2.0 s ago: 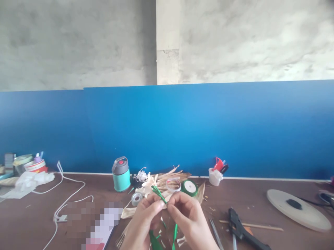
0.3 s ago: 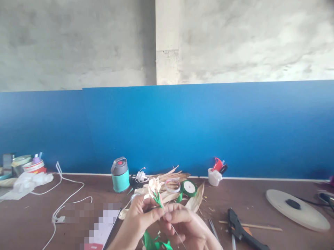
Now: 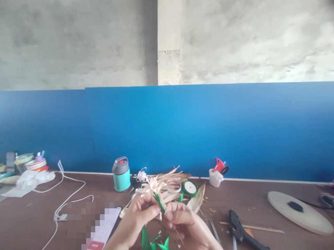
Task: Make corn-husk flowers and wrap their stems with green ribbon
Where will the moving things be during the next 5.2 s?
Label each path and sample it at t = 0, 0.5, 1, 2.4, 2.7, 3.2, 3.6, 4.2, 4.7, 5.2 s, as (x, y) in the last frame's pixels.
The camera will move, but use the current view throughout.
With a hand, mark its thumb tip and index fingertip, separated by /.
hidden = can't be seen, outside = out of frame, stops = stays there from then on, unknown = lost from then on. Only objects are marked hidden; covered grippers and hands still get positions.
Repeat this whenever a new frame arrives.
corn-husk flower sprig on wire stem: (158, 198) (159, 195) (159, 193) (158, 194) (158, 194) (156, 192) (150, 187) (150, 192) (156, 192) (158, 192)
loose green ribbon strip: (155, 244) (156, 244) (159, 242) (163, 242) (164, 242) (163, 240) (157, 240) (150, 243) (156, 246) (157, 247)
left hand: (164, 205)/(163, 211) (162, 206)/(160, 208) (168, 199)/(164, 203) (167, 199)/(164, 200) (167, 198)/(165, 204) (164, 196)/(162, 205) (156, 195)/(151, 200) (155, 202)/(149, 204) (162, 200)/(156, 206) (167, 202)/(157, 209)
right hand: (166, 214)/(169, 221) (163, 212)/(171, 218) (174, 206)/(174, 215) (174, 201)/(172, 211) (171, 201)/(172, 210) (166, 201)/(165, 208) (181, 192)/(182, 205) (169, 228)/(164, 229) (172, 192)/(175, 192) (168, 197)/(169, 198)

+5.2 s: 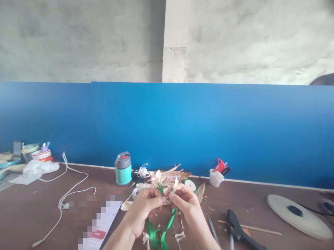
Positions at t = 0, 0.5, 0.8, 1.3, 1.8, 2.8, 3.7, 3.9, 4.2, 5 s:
corn-husk flower sprig on wire stem: (160, 187) (162, 190) (163, 191) (159, 188) (162, 192) (165, 196) (167, 196) (167, 195) (164, 194) (162, 193)
small single corn-husk flower: (175, 185) (175, 188) (174, 188) (182, 188) (179, 191) (174, 195) (173, 194) (173, 193) (171, 191) (167, 189)
left hand: (168, 197)/(158, 204) (171, 200)/(162, 208) (172, 202)/(162, 209) (168, 197)/(161, 204) (170, 206)/(162, 210) (171, 210)/(165, 211) (173, 211)/(165, 213) (173, 208)/(169, 208) (172, 205)/(172, 202) (171, 203)/(169, 212)
right hand: (169, 193)/(170, 194) (170, 198)/(171, 198) (170, 197)/(171, 199) (175, 191)/(177, 195) (170, 196)/(171, 199) (170, 210)/(174, 209) (172, 210)/(174, 205) (171, 205)/(174, 201) (171, 202)/(175, 206) (169, 213)/(171, 215)

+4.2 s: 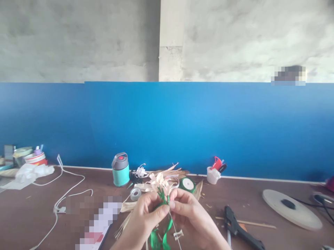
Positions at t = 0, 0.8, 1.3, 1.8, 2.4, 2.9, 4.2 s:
left hand: (169, 204)/(170, 202) (168, 203)/(166, 211) (167, 202)/(162, 211) (165, 196)/(163, 207) (162, 197)/(160, 204) (166, 198)/(168, 212) (164, 197)/(162, 205)
right hand: (168, 201)/(172, 205) (166, 212)/(168, 214) (165, 208)/(167, 214) (166, 202)/(170, 209) (164, 201)/(169, 209) (164, 204)/(168, 211) (165, 197)/(167, 210)

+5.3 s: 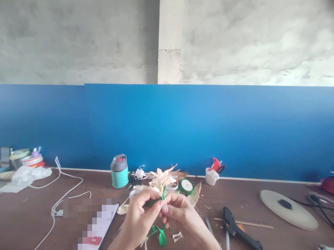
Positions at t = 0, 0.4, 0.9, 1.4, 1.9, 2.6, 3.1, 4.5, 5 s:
corn-husk flower sprig on wire stem: (162, 190) (163, 190) (156, 189) (157, 188) (164, 191) (157, 188) (153, 187) (154, 187) (157, 189)
loose green ribbon strip: (159, 234) (156, 237) (157, 233) (159, 231) (162, 236) (158, 239) (157, 237) (154, 238) (153, 239)
left hand: (163, 199)/(162, 208) (164, 199)/(163, 211) (158, 194)/(156, 203) (159, 196)/(158, 204) (170, 203)/(166, 214) (163, 196)/(160, 207) (159, 194)/(156, 205) (161, 195)/(152, 206) (165, 198)/(159, 211)
right hand: (161, 206)/(162, 210) (162, 204)/(163, 209) (160, 199)/(162, 205) (163, 194)/(163, 190) (166, 195)/(169, 198) (163, 193)/(164, 200) (159, 204)/(158, 210) (159, 205)/(160, 213) (162, 206)/(164, 214)

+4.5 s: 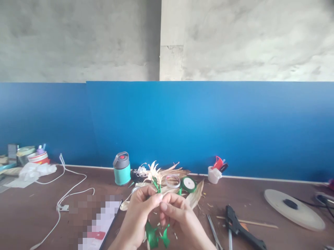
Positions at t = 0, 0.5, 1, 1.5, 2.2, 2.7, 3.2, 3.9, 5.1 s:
corn-husk flower sprig on wire stem: (157, 185) (159, 187) (161, 186) (160, 185) (160, 186) (158, 184) (160, 186) (158, 185) (162, 193)
small single corn-husk flower: hidden hidden (166, 181) (166, 181) (167, 182) (165, 182) hidden hidden (169, 188)
loose green ribbon strip: (156, 235) (155, 237) (155, 236) (155, 235) (155, 235) (156, 235) (158, 239) (157, 238) (160, 242)
left hand: (163, 193)/(155, 204) (167, 196)/(161, 209) (165, 195)/(165, 202) (167, 194)/(165, 206) (166, 196)/(163, 206) (164, 194)/(161, 205) (168, 197)/(162, 205) (165, 196)/(159, 203) (174, 206)/(163, 212)
right hand: (161, 203)/(163, 210) (164, 204)/(166, 211) (166, 202)/(169, 213) (166, 203)/(168, 210) (167, 203)/(168, 210) (166, 201)/(166, 208) (164, 200)/(164, 208) (161, 198)/(162, 208) (167, 195)/(171, 201)

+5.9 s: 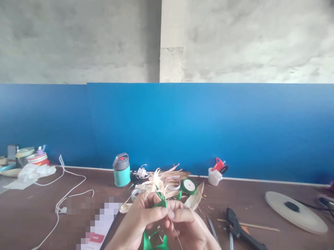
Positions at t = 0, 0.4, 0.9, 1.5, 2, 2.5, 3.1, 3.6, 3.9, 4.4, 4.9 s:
corn-husk flower sprig on wire stem: (159, 193) (161, 188) (159, 190) (159, 193) (158, 192) (156, 191) (165, 198) (167, 200) (164, 196) (156, 189) (157, 187)
small single corn-husk flower: (164, 190) (167, 186) (166, 188) (168, 188) (165, 190) (163, 186) (177, 187) (180, 187) (180, 184) (170, 204) (173, 199)
loose green ribbon strip: (156, 244) (156, 241) (157, 243) (158, 244) (157, 240) (157, 239) (162, 248) outside (163, 249) (160, 244) (161, 244)
left hand: (169, 208)/(164, 217) (168, 199)/(167, 208) (169, 200)/(166, 208) (169, 202)/(168, 205) (166, 200)/(164, 212) (166, 199)/(166, 208) (173, 215)/(165, 224) (173, 219)/(168, 225) (171, 211)/(164, 221) (165, 197)/(162, 211) (164, 200)/(161, 211)
right hand: (168, 214)/(168, 221) (171, 205)/(172, 215) (169, 207)/(171, 216) (171, 210)/(171, 220) (168, 208)/(168, 215) (167, 204)/(165, 202) (176, 191)/(178, 200) (176, 191)/(178, 199) (178, 191)/(179, 199) (172, 216)/(169, 227) (174, 209)/(172, 216)

